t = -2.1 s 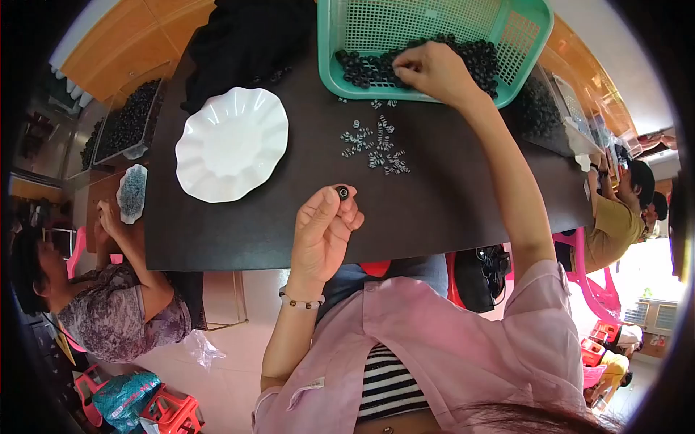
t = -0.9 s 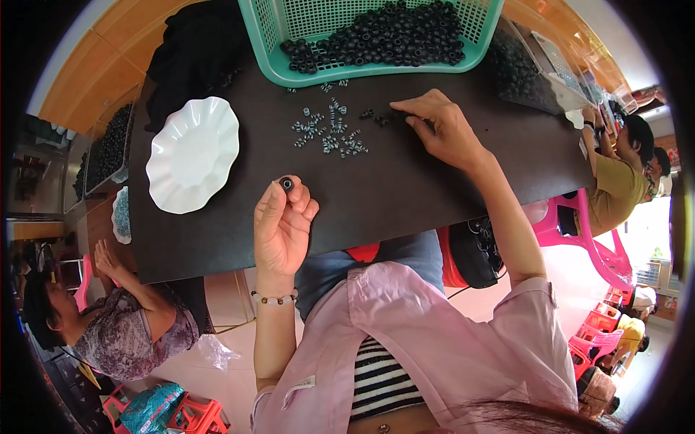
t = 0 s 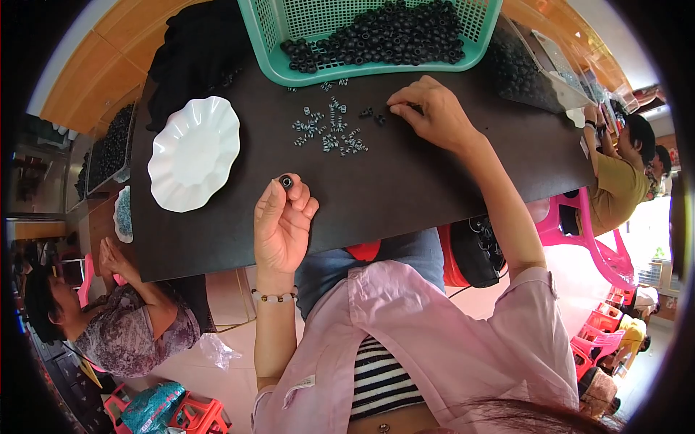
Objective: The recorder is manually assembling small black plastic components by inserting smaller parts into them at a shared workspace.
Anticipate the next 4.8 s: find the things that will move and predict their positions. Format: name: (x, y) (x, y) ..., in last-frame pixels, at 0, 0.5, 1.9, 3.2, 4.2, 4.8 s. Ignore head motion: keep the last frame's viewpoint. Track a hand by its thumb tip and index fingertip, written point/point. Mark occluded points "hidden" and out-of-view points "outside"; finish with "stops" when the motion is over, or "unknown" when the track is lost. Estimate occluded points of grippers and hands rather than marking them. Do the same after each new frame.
black plastic cord lock shell: (286, 181) hidden (379, 198) (381, 211) (396, 278) (379, 222)
small black plastic plunger: (391, 110) (407, 114) (402, 196) (388, 217) hidden (380, 224)
right hand: (401, 108)/(395, 102) (415, 109)/(403, 107) (403, 199)/(404, 186) (390, 225)/(379, 190) (404, 299)/(377, 265) (408, 254)/(362, 204)

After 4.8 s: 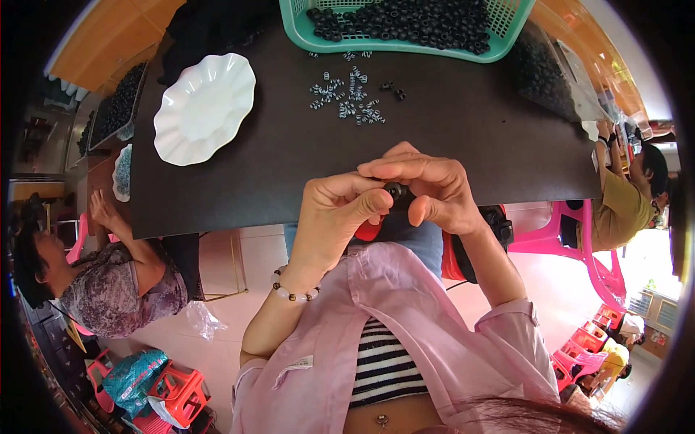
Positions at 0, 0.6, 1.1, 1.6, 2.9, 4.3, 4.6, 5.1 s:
black plastic cord lock shell: hidden hidden hidden hidden hidden hidden (359, 70) (363, 150)
left hand: (388, 196)/(389, 199) (388, 195)/(390, 196) (343, 165)/(355, 171) (340, 164)/(353, 171) (348, 165)/(362, 173) (342, 162)/(357, 166) (335, 152)/(357, 151) (338, 148)/(365, 149)
right hand: (422, 226)/(378, 171) (390, 209)/(380, 182) (543, 64)/(538, 54) (553, 56)/(557, 53) (362, 84)/(363, 79) (346, 32)/(347, 25) (367, 77)/(355, 66) (368, 160)/(365, 139)

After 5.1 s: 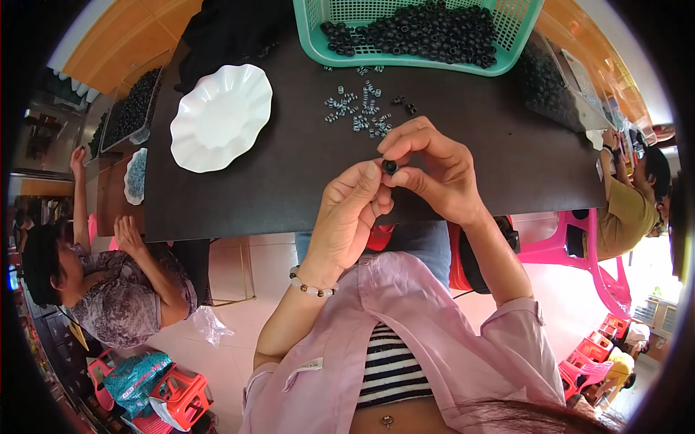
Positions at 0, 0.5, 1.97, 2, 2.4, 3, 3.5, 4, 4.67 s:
black plastic cord lock shell: (389, 167) (373, 174) (382, 184) (383, 185) (387, 189) (370, 178) (383, 187) (393, 198) (386, 180)
small metal spring: hidden hidden (388, 188) (389, 188) (391, 191) (373, 180) (386, 190) (396, 200) hidden
small black plastic plunger: (412, 110) (412, 110) (412, 110) (412, 110) (412, 110) (414, 110) (442, 123) (424, 197) (396, 183)
left hand: (365, 165)/(390, 166) (359, 174)/(377, 175) (370, 188)/(386, 176) (372, 189)/(387, 177) (376, 194)/(392, 185) (357, 181)/(378, 177) (371, 191)/(390, 187) (383, 202)/(398, 198) (374, 183)/(386, 181)
right hand: (393, 178)/(391, 157) (381, 186)/(376, 168) (401, 191)/(398, 179) (401, 193)/(398, 182) (411, 192)/(406, 169) (421, 115)/(429, 107) (446, 121)/(442, 115) (430, 194)/(424, 189) (401, 187)/(399, 176)

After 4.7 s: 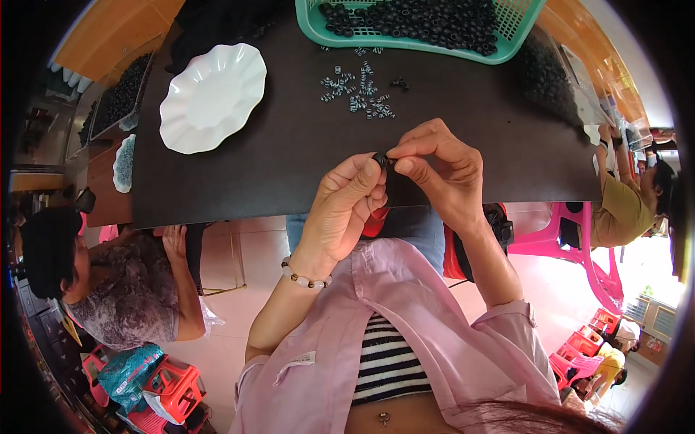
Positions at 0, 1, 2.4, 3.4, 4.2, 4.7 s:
black plastic cord lock shell: (380, 159) (385, 171) (417, 215) hidden hidden hidden
left hand: (367, 163)/(380, 161) (372, 171)/(383, 175) (409, 223)/(416, 220) (348, 149)/(366, 150) (352, 157)/(370, 162) (356, 158)/(375, 162)
right hand: (396, 167)/(394, 154) (397, 180)/(397, 164) (418, 234)/(399, 209) (586, 70)/(587, 65) (390, 71)/(386, 63) (401, 70)/(398, 63)

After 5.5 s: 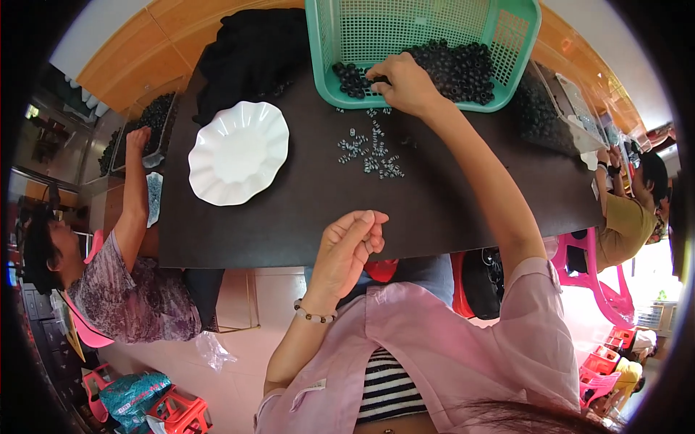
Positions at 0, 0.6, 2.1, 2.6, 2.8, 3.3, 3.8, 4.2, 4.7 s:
black plastic cord lock shell: hidden (382, 114) (396, 207) (392, 214) (393, 221) (368, 201) (353, 193) (366, 195) (382, 206)
small metal spring: hidden hidden hidden hidden hidden hidden (395, 153) (398, 155) (387, 204)
left hand: (367, 214)/(384, 217) (363, 195)/(384, 194) (384, 209)/(388, 193) (377, 213)/(392, 212) (378, 219)/(393, 216) (361, 202)/(375, 200) (345, 196)/(360, 192) (357, 196)/(372, 192) (376, 207)/(384, 199)
right hand: (377, 85)/(372, 76) (390, 123)/(384, 108) (400, 219)/(399, 199) (399, 222)/(398, 207) (400, 228)/(396, 214) (407, 134)/(403, 126) (405, 152)/(400, 144) (412, 157)/(408, 151) (403, 200)/(402, 192)

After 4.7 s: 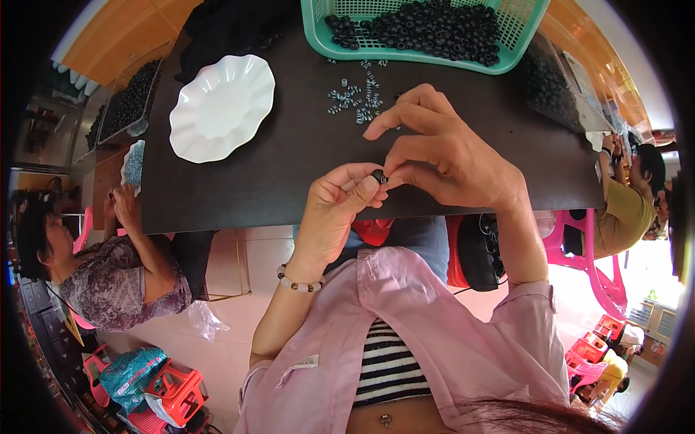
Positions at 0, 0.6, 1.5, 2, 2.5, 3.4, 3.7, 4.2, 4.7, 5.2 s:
black plastic cord lock shell: (378, 177) (370, 174) (354, 169) (370, 184) (394, 196) (372, 178) (369, 180) (364, 181) (363, 182) (369, 189)
small metal spring: (386, 179) (373, 177) (356, 170) (374, 185) (397, 197) hidden hidden hidden hidden hidden
small black plastic plunger: hidden hidden (414, 100) (440, 115) (418, 191) (378, 178) (373, 180) (369, 182) (369, 185) (371, 192)
left hand: (372, 179)/(381, 168) (362, 178)/(374, 168) (344, 173)/(362, 163) (361, 188)/(379, 179) (383, 201)/(400, 191) (359, 180)/(375, 173) (356, 183)/(369, 178) (353, 185)/(366, 178) (346, 181)/(362, 190) (353, 186)/(369, 199)
right hand: (404, 175)/(404, 167) (394, 153)/(392, 135) (421, 104)/(423, 94) (447, 117)/(437, 108) (425, 192)/(420, 182) (391, 182)/(383, 153) (388, 182)/(373, 164) (376, 187)/(366, 158) (371, 196)/(346, 177) (371, 203)/(353, 181)

